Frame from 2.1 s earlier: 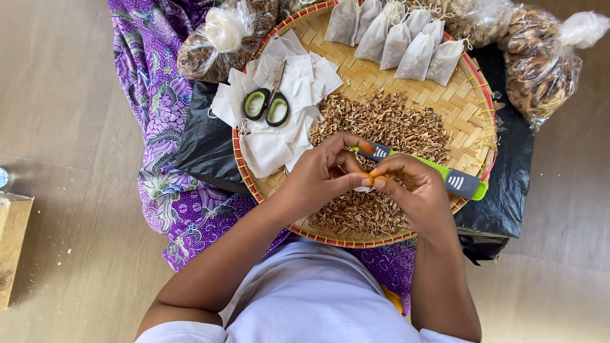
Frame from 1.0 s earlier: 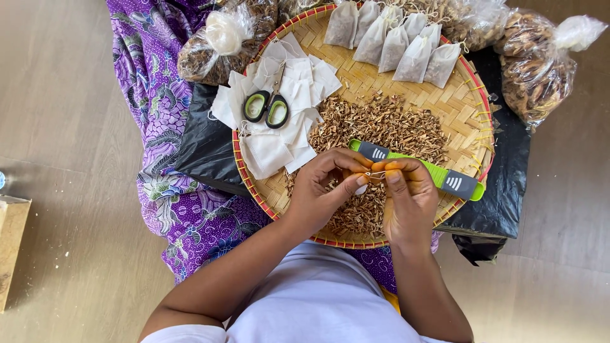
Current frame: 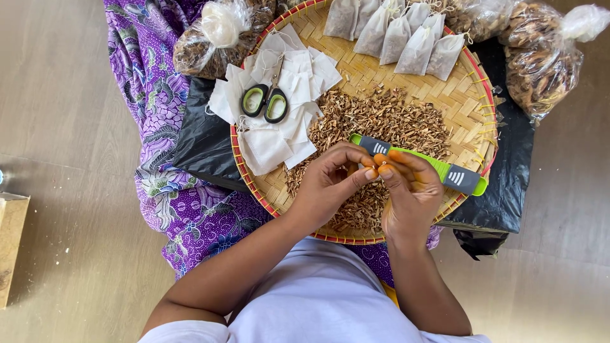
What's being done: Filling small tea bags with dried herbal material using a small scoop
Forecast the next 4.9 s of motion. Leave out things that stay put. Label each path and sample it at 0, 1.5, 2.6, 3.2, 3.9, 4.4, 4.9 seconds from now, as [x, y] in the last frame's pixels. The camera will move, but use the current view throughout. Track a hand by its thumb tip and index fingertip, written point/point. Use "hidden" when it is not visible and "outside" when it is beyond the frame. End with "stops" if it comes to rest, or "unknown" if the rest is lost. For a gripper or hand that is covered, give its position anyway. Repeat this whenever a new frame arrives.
filled white drawstring tea bag: [368, 175] [363, 177] [372, 180] [374, 186] [360, 192] [362, 196] [362, 187]
left hand: [374, 168]/[374, 162] [366, 163]/[363, 153] [371, 167]/[374, 161] [375, 177]/[379, 174] [367, 168]/[364, 160] [366, 172]/[367, 164] [362, 169]/[366, 164]
right hand: [381, 168]/[394, 155] [384, 166]/[382, 165] [388, 168]/[408, 173] [387, 180]/[405, 168] [387, 169]/[394, 154] [386, 173]/[388, 167] [394, 173]/[394, 174]

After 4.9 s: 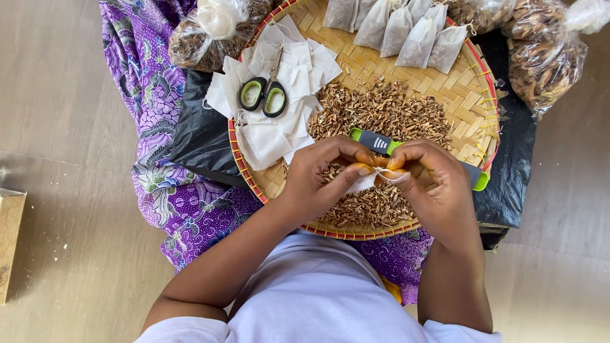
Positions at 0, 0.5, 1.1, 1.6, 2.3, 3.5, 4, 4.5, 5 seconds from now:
filled white drawstring tea bag: [363, 182] [363, 162] [358, 137] [363, 70] [349, 28] stops
white drawstring tea bag: hidden hidden hidden hidden hidden [368, 107] [364, 138] [358, 139] [357, 136]
left hand: [363, 163]/[367, 159] [347, 141]/[352, 145] [364, 148]/[357, 112] [360, 81]/[359, 69] [309, 47]/[316, 43] [361, 88]/[362, 74] [374, 146]/[372, 109] [366, 140]/[363, 131] [353, 140]/[360, 119]
right hand: [395, 168]/[395, 169] [397, 165]/[390, 168] [402, 130]/[402, 123] [387, 123]/[412, 89] [372, 134]/[373, 113] [365, 167]/[389, 118] [380, 138]/[391, 119] [382, 139]/[392, 134] [374, 142]/[381, 140]

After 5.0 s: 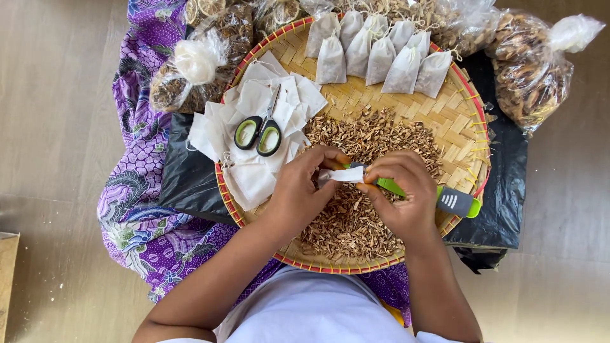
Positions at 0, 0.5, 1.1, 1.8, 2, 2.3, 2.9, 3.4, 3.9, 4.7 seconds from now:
white drawstring tea bag: [343, 175] [339, 167] [327, 165] [327, 166] [329, 169] [330, 173] [331, 172] [340, 183] [315, 152] [326, 164]
green and gray measuring scoop: [410, 189] [410, 189] [433, 183] [422, 182] [430, 186] [434, 185] [458, 182] [457, 180] [452, 158] [435, 171]
left hand: [340, 179]/[345, 158] [331, 172]/[338, 162] [323, 168]/[325, 157] [314, 172]/[329, 156] [315, 176]/[330, 158] [319, 178]/[337, 160] [341, 178]/[351, 149] [338, 178]/[361, 163] [303, 154]/[319, 131] [320, 163]/[339, 148]
right hand: [361, 181]/[368, 179] [377, 172]/[381, 154] [407, 182]/[418, 151] [398, 186]/[392, 161] [415, 191]/[409, 165] [403, 188]/[397, 165] [399, 171]/[390, 172] [398, 178]/[390, 174] [418, 152]/[417, 133] [418, 186]/[409, 157]

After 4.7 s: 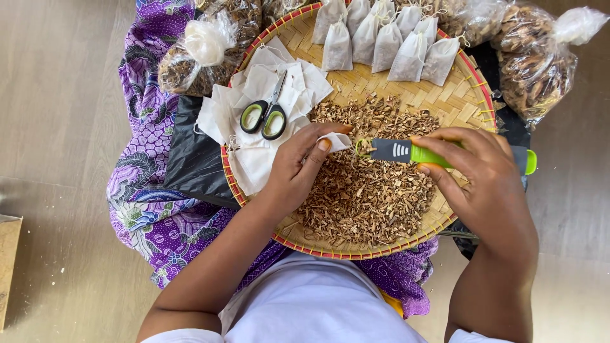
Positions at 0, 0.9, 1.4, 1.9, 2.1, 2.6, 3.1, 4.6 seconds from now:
white drawstring tea bag: [334, 143] [343, 151] [308, 124] [324, 129] [329, 132] [341, 149] [346, 153] [358, 161]
green and gray measuring scoop: [440, 153] [475, 159] [465, 133] [414, 152] [420, 152] [452, 147] [476, 153] [410, 156]
left hand: [327, 140]/[347, 127] [338, 152]/[356, 122] [298, 128]/[309, 97] [316, 133]/[330, 108] [319, 141]/[334, 110] [339, 155]/[357, 127] [333, 151]/[360, 125] [343, 174]/[360, 126]
right hand: [423, 167]/[415, 138] [413, 145]/[411, 154] [423, 138]/[419, 114] [385, 168]/[372, 151] [400, 167]/[386, 143] [423, 157]/[418, 132] [418, 139]/[410, 149] [375, 164]/[386, 156]

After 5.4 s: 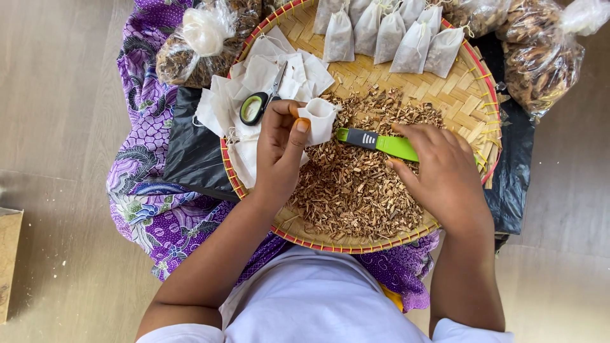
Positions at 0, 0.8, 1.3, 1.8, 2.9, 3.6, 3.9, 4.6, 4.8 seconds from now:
white drawstring tea bag: [317, 120] [321, 123] [329, 125] [338, 129] [345, 136] [334, 126] [335, 126] [347, 140] [345, 137]
green and gray measuring scoop: [408, 150] [415, 181] [437, 165] [440, 165] [468, 145] [417, 161] [415, 163] [460, 142] [464, 145]
left hand: [303, 122]/[301, 116] [307, 125]/[305, 118] [317, 128]/[314, 122] [326, 133]/[326, 127] [334, 138]/[334, 133] [321, 131]/[320, 125] [321, 130]/[320, 125] [336, 138]/[336, 134] [335, 138]/[334, 133]
right hand: [391, 161]/[395, 126] [402, 195]/[392, 173] [410, 175]/[406, 152] [431, 175]/[424, 148] [446, 128]/[442, 141] [393, 172]/[388, 147] [403, 178]/[395, 151] [440, 140]/[442, 126] [444, 130]/[439, 134]

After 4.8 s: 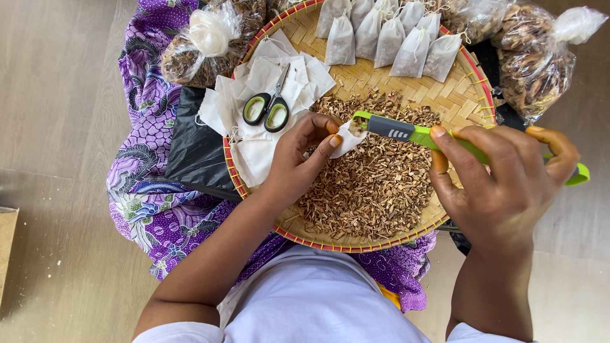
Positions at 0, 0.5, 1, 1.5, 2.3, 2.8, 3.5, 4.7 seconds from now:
white drawstring tea bag: [347, 137] [345, 138] [333, 126] [337, 127] [330, 122] [330, 122] [346, 132] [333, 124]
green and gray measuring scoop: [462, 145] [461, 149] [446, 142] [407, 164] [427, 158] [418, 161] [456, 153] [396, 158]
left hand: [337, 137]/[336, 133] [336, 137]/[335, 133] [321, 129]/[319, 123] [323, 131]/[323, 126] [316, 128]/[315, 122] [318, 128]/[316, 122] [334, 136]/[334, 132] [320, 130]/[320, 124]
right hand: [443, 131]/[439, 134] [441, 139]/[434, 148] [426, 143]/[424, 126] [385, 175]/[378, 151] [408, 163]/[404, 146] [390, 173]/[387, 153] [442, 159]/[448, 133] [321, 179]/[329, 162]

